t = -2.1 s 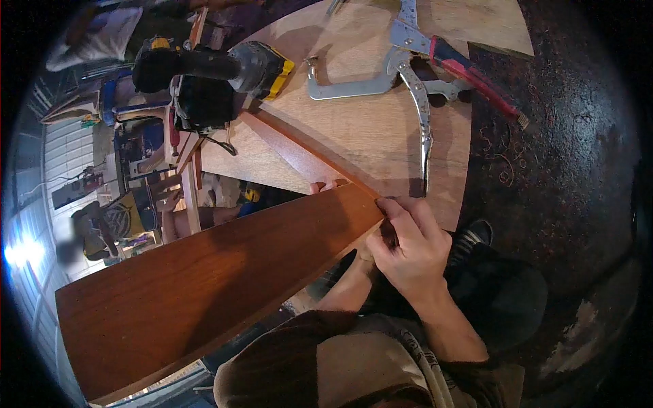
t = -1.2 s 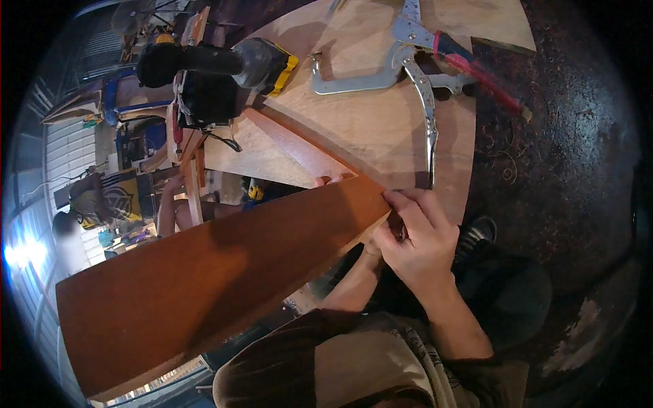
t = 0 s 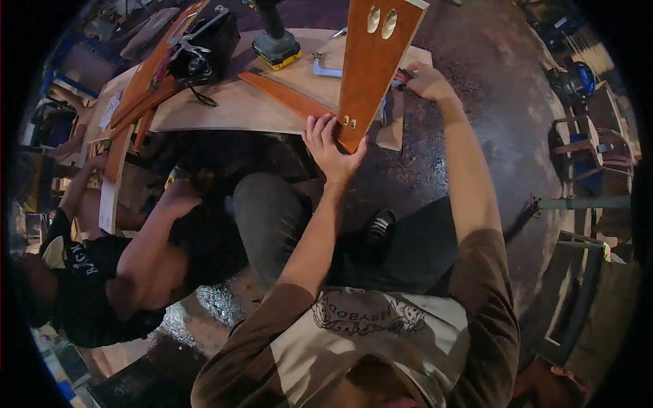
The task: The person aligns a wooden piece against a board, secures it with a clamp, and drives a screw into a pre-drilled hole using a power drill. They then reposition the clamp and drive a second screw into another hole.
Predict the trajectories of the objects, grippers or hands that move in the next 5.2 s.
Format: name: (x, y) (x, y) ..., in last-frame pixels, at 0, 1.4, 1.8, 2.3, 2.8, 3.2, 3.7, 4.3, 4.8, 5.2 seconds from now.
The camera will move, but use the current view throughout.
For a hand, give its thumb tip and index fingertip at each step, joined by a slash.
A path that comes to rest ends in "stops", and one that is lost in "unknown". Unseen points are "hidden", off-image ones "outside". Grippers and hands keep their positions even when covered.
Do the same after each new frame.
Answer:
metal locking C-clamp with red handle: (396, 78) (451, 224) (438, 231) (416, 223) (417, 240) (411, 230) (402, 202) (393, 190) (386, 191) (380, 193)
right hand: (409, 77)/(413, 65) (446, 256)/(436, 224) (440, 267)/(427, 230) (412, 259)/(405, 230) (414, 273)/(404, 247) (411, 260)/(399, 236) (408, 232)/(397, 210) (396, 219)/(389, 199) (386, 221)/(383, 192) (381, 224)/(380, 193)

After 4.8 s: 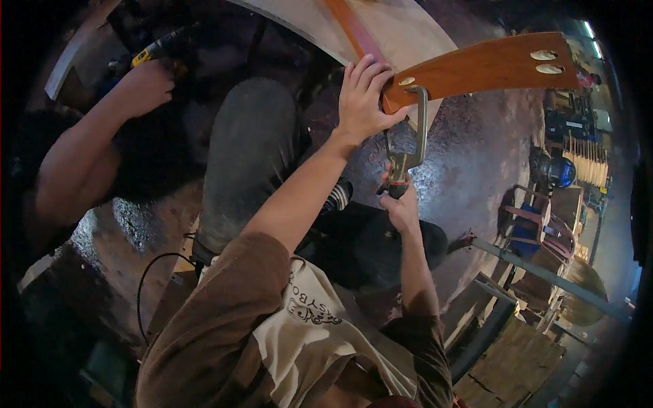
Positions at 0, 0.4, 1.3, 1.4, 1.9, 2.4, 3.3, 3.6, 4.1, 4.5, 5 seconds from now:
metal locking C-clamp with red handle: (400, 166) (396, 166) (392, 164) (389, 162) (384, 158) (378, 158) (374, 157) (374, 157) (364, 154) (350, 161) (349, 166)
brown wooden plank with pocket holes: (471, 68) (470, 70) (472, 71) (472, 71) (472, 71) (473, 69) (473, 73) (474, 72) (443, 51) (340, 11) (335, 37)
left hand: (407, 104)/(393, 71) (405, 104)/(391, 72) (405, 104)/(391, 71) (404, 103)/(391, 71) (404, 102)/(392, 70) (406, 102)/(392, 72) (406, 103)/(392, 71) (405, 102)/(393, 71) (410, 107)/(402, 72) (393, 110)/(367, 76) (370, 109)/(362, 92)
right hand: (382, 195)/(388, 166) (378, 196)/(385, 165) (367, 187)/(380, 157) (365, 185)/(379, 157) (356, 179)/(369, 155) (349, 180)/(360, 161) (345, 178)/(355, 161) (346, 177)/(358, 158) (347, 177)/(364, 154) stops

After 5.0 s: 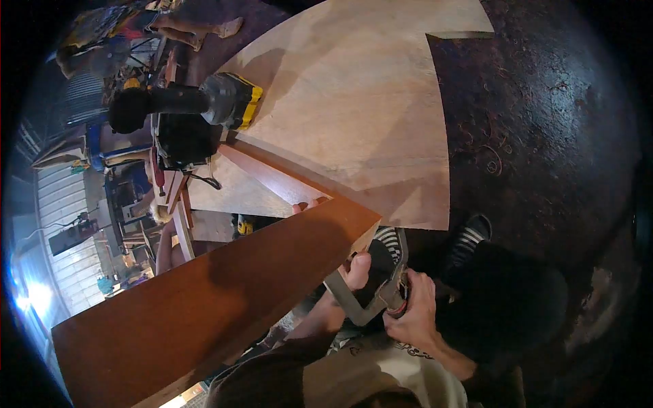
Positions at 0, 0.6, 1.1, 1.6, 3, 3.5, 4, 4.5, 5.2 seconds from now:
metal locking C-clamp with red handle: (389, 294) (386, 295) (386, 297) (383, 298) (383, 295) (383, 295) (386, 287) (395, 273) (398, 274)
brown wooden plank with pocket holes: (235, 288) (247, 275) (258, 272) (264, 267) (268, 268) (272, 267) (207, 266) (245, 172) (283, 129)
left hand: (357, 245)/(344, 222) (342, 222)/(362, 208) (343, 219)/(353, 208) (346, 221)/(355, 204) (335, 222)/(353, 210) (344, 222)/(357, 204) (341, 220)/(352, 201) (343, 229)/(351, 215) (339, 220)/(352, 203)

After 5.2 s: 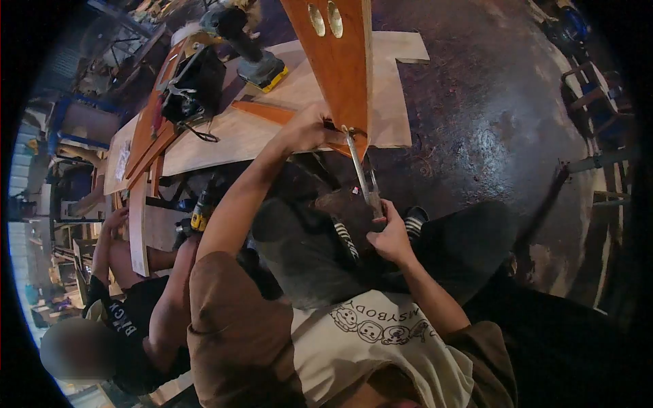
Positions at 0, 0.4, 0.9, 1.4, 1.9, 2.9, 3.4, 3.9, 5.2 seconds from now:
left hand: (341, 139)/(352, 126) (339, 136)/(349, 127) (339, 136)/(352, 126) (344, 138)/(351, 129) (343, 138)/(350, 129) (385, 269)/(392, 266) (384, 262)/(385, 271) (386, 260)/(389, 270) (322, 141)/(313, 114)

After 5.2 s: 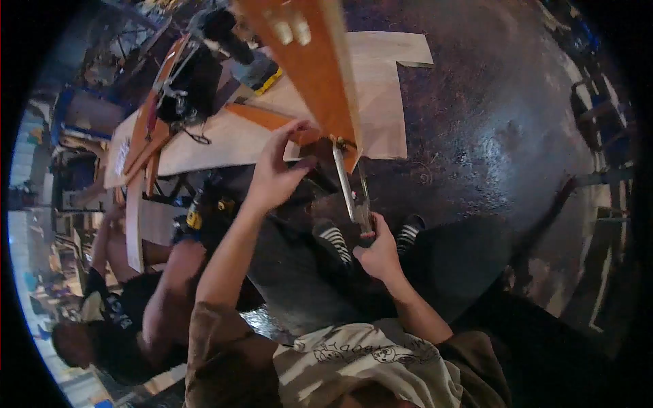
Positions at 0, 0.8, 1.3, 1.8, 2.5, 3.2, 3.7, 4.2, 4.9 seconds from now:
metal locking C-clamp with red handle: (361, 216) (352, 234) (352, 232) (352, 233) (352, 229) (359, 222) (364, 221) (364, 225) (361, 214)
brown wooden plank with pocket holes: (318, 76) (325, 93) (325, 95) (329, 94) (266, 110) (322, 86) stops
left hand: (309, 153)/(301, 123) (330, 143)/(337, 137) (327, 144)/(336, 138) (328, 144)/(336, 137) (321, 150)/(334, 141) (342, 228)/(336, 199) (364, 234)/(364, 225) (366, 234)/(365, 222) (363, 286)/(375, 284)
right hand: (356, 244)/(366, 211) (352, 248)/(364, 217) (351, 247)/(365, 214) (352, 249)/(365, 215) (352, 246)/(366, 217) (353, 244)/(360, 217) (351, 243)/(369, 204) (352, 256)/(375, 211) (352, 257)/(369, 216)

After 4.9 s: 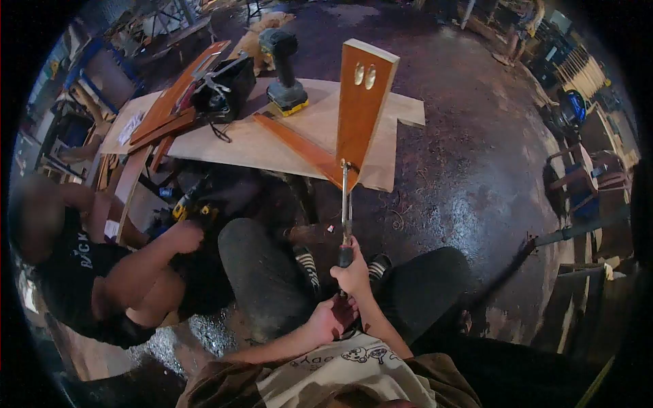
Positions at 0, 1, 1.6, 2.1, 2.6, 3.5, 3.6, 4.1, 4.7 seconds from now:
metal locking C-clamp with red handle: (347, 231) (342, 233) (343, 231) (336, 238) (330, 246) (329, 247) (328, 247) (326, 249) (338, 235)
brown wooden plank with pocket holes: (358, 117) (358, 117) (358, 117) (343, 111) (335, 130) (329, 136) (327, 137) (292, 149) (349, 120)
left hand: (338, 294)/(349, 293) (336, 290)/(341, 296) (333, 291)/(335, 295) (329, 167)/(336, 146) (335, 168)/(344, 165) (334, 166)/(341, 163) (335, 166)/(341, 163) (324, 168)/(336, 164) (311, 266)/(314, 260)
right hand: (333, 265)/(353, 234) (330, 265)/(349, 236) (329, 263)/(348, 234) (330, 263)/(349, 236) (326, 264)/(344, 232) stops

